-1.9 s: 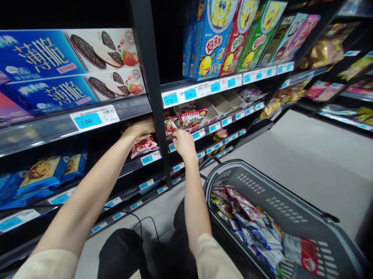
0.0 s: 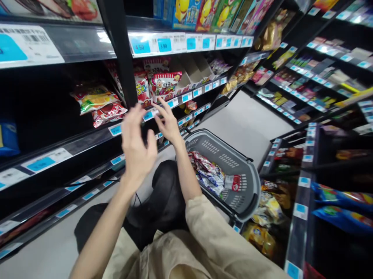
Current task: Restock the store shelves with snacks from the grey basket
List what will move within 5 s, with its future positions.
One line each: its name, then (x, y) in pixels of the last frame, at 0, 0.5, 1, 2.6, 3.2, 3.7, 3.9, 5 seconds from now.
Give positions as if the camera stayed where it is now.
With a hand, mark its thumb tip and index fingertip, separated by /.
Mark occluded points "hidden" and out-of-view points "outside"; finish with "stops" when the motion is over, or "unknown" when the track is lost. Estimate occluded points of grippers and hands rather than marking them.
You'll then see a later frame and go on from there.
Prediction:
red and white QQ gummy bag with striped top: hidden hidden (195, 152) hidden (220, 131) (203, 118) (195, 118) (196, 90)
left hand: (149, 130)/(149, 107) (162, 132)/(168, 118) (148, 123)/(158, 105) (157, 123)/(161, 104) (162, 121)/(164, 106) (200, 143)/(200, 120) (183, 137)/(192, 116) (170, 105)/(171, 94)
right hand: (159, 116)/(154, 105) (195, 162)/(199, 153) (200, 159)/(199, 152) unknown

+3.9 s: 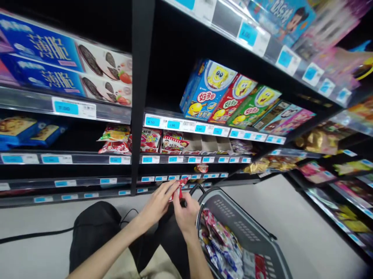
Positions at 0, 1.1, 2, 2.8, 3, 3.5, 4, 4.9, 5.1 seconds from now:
red and white QQ gummy bag with striped top: (180, 188) (193, 163) (175, 141) stops
left hand: (165, 199)/(181, 183) (170, 160)/(177, 152) (175, 162)/(176, 149) (173, 158)/(175, 152) (173, 158)/(175, 153) (171, 156)/(173, 152) (176, 159)/(175, 151) (174, 159)/(175, 150) (175, 175)/(179, 167)
right hand: (176, 192)/(176, 201) (187, 172)/(189, 167) (172, 147)/(176, 140) (175, 147)/(179, 144) (173, 147)/(176, 141) (175, 148)/(177, 142) (220, 182)/(219, 181) (227, 223)/(227, 220) (230, 214)/(228, 216)

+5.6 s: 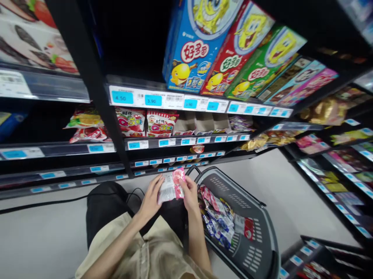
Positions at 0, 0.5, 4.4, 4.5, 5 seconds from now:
pink QQ gummy bag: (172, 186) (157, 184) hidden hidden hidden
left hand: (162, 194)/(166, 179) (157, 196)/(162, 194) (154, 236)/(155, 229) stops
right hand: (181, 179)/(179, 183) (166, 189)/(164, 185) (177, 115)/(173, 114) (178, 114)/(176, 112) (178, 117)/(178, 113)

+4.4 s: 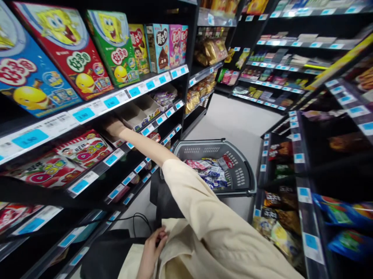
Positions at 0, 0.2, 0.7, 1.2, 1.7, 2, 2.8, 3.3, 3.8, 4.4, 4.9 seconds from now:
red and white strawberry QQ gummy bag: hidden hidden hidden hidden (186, 168) (186, 168) (186, 160) (185, 155) (141, 195) (135, 208) (115, 161)
left hand: (167, 236)/(168, 230) (167, 235)/(167, 229) (166, 234)/(166, 228) (163, 232)/(165, 228) (157, 227)/(160, 224) (161, 230)/(164, 229) (158, 223)/(162, 224) (150, 224)/(156, 224) (139, 218)/(141, 207) (137, 220)/(140, 216) (91, 192)/(99, 182)
right hand: (108, 130)/(104, 132) (109, 128)/(106, 128) (111, 131)/(109, 127) (171, 128)/(168, 126) (184, 174)/(179, 166) (185, 168)/(184, 166) unknown

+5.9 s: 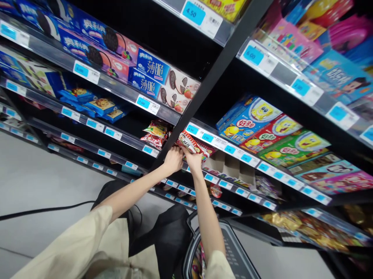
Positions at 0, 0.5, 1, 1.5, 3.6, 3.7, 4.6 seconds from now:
red and white strawberry QQ gummy bag: (190, 145) (188, 146) (187, 147) (184, 147) (181, 144) stops

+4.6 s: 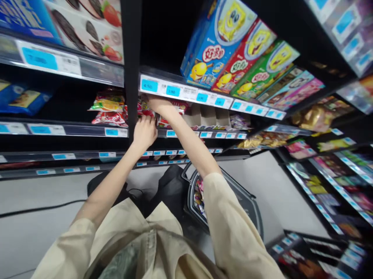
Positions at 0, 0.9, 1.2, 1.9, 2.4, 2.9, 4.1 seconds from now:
yellow QQ gummy bag: hidden hidden hidden (219, 200) (224, 197) (191, 165) (163, 172)
left hand: (154, 127)/(154, 120) (160, 133)/(158, 114) (164, 134)/(160, 115) (163, 135)/(155, 116) (168, 163)/(170, 154) (171, 186)/(173, 170) (154, 179)/(153, 182)
right hand: (144, 98)/(147, 97) (202, 209)/(201, 222) (200, 209)/(207, 223) (218, 201)/(219, 200) (229, 202)/(228, 200) (200, 166)/(200, 167) (166, 163)/(166, 164)

